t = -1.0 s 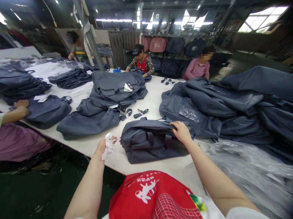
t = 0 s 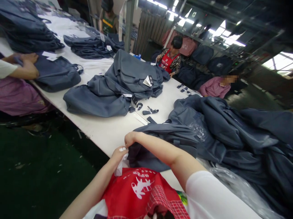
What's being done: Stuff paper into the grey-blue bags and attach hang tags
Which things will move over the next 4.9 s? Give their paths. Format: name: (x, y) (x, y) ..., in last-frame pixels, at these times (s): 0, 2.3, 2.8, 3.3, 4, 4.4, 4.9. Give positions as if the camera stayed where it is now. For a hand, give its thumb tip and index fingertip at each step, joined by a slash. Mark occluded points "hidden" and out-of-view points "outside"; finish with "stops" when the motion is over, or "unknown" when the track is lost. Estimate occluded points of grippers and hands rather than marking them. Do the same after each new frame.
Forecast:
crumpled white tissue paper: (122, 163) hidden hidden hidden (169, 186) (161, 183) (169, 190)
black and white hang tags: hidden (227, 214) outside outside (209, 188) (203, 196) (207, 185)
right hand: (127, 149)/(127, 146) (220, 201)/(214, 202) unknown

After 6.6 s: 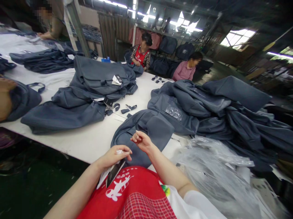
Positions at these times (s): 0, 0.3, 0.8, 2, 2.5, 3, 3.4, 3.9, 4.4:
grey-blue duffel bag: (142, 135) (142, 135) (143, 132) (147, 127) (142, 130) stops
crumpled white tissue paper: (103, 176) (95, 161) (112, 138) hidden (119, 134) (124, 136) (121, 137) (116, 130) (103, 128)
black and white hang tags: (114, 172) (104, 140) (121, 108) hidden (128, 95) (131, 103) (129, 97) (129, 100) (127, 108)
left hand: (130, 153)/(131, 155) (110, 139)/(110, 142) (121, 125)/(121, 128) unknown
right hand: (136, 132)/(138, 139) (127, 139)/(127, 139) (135, 129)/(134, 129) (135, 125)/(136, 126) (132, 126)/(130, 124) (126, 143)/(125, 134) (137, 125)/(136, 128) (134, 130)/(135, 130) (134, 134)/(135, 134)

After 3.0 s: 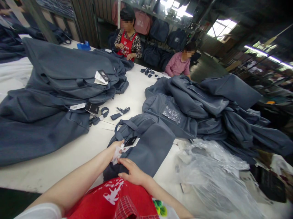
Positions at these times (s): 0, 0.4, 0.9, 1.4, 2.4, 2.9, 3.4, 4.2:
grey-blue duffel bag: (141, 146) (141, 146) (141, 146) (141, 146) (142, 151) (158, 144) (109, 65) (109, 65)
crumpled white tissue paper: (117, 155) (114, 158) (106, 150) (87, 148) (101, 179) hidden hidden (128, 207)
black and white hang tags: (130, 143) (129, 149) (127, 147) (124, 148) (73, 33) stops
left hand: (125, 139)/(125, 144) (126, 141)/(123, 147) (120, 137)/(116, 139) (96, 134)/(94, 135) (116, 156)/(112, 160) (102, 185)/(101, 186) unknown
right hand: (122, 174)/(120, 160) (133, 142)/(132, 142) (130, 147)/(132, 145) (130, 150)/(132, 149) (154, 162)/(154, 160) (155, 167)/(155, 160) (100, 127)/(91, 113) (199, 152)/(190, 155)

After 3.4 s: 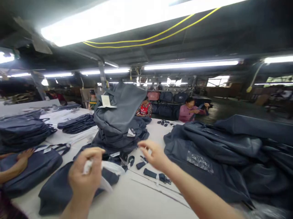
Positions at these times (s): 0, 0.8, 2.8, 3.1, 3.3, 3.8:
grey-blue duffel bag: (220, 139) (220, 139) (206, 194) (201, 200) (226, 218) (217, 195)
crumpled white tissue paper: hidden outside (187, 198) (169, 202) outside outside
right hand: (142, 147)/(139, 144) (224, 194)/(219, 202) outside outside unknown

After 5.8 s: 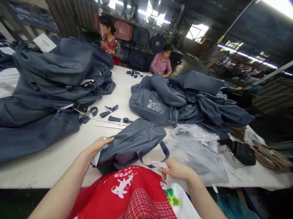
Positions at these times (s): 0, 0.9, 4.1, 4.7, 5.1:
grey-blue duffel bag: (130, 145) (131, 145) (122, 139) (115, 138) (117, 139)
crumpled white tissue paper: (97, 158) (116, 145) (92, 153) (90, 156) (98, 152)
small white paper wad: (160, 167) (148, 142) hidden hidden hidden
left hand: (115, 138)/(115, 143) (132, 142)/(130, 140) (104, 130)/(104, 135) (96, 148)/(93, 153) (106, 149)/(101, 137)
right hand: (159, 170)/(163, 175) (140, 135)/(141, 134) (105, 146)/(108, 147) (112, 114)/(114, 116) (112, 115)/(114, 116)

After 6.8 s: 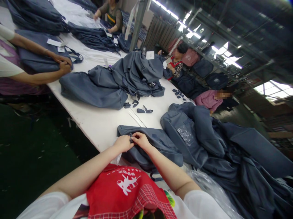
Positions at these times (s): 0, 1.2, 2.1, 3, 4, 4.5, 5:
grey-blue duffel bag: (150, 148) (151, 148) (150, 147) (157, 149) (159, 147) (155, 149) (156, 148)
crumpled white tissue paper: (117, 159) (115, 154) (110, 158) (146, 151) (140, 146) (106, 152) (107, 147)
left hand: (135, 142)/(131, 142) (123, 140)/(122, 141) (124, 141)/(121, 142) (165, 154)/(158, 153) (157, 148)/(152, 147) (128, 143)/(122, 146) (121, 131)/(119, 127)
right hand: (132, 138)/(132, 138) (126, 139)/(123, 138) (134, 142)/(131, 141) (170, 155)/(169, 151) (171, 148)/(169, 146) (168, 156)/(166, 154) (175, 163)/(177, 157)

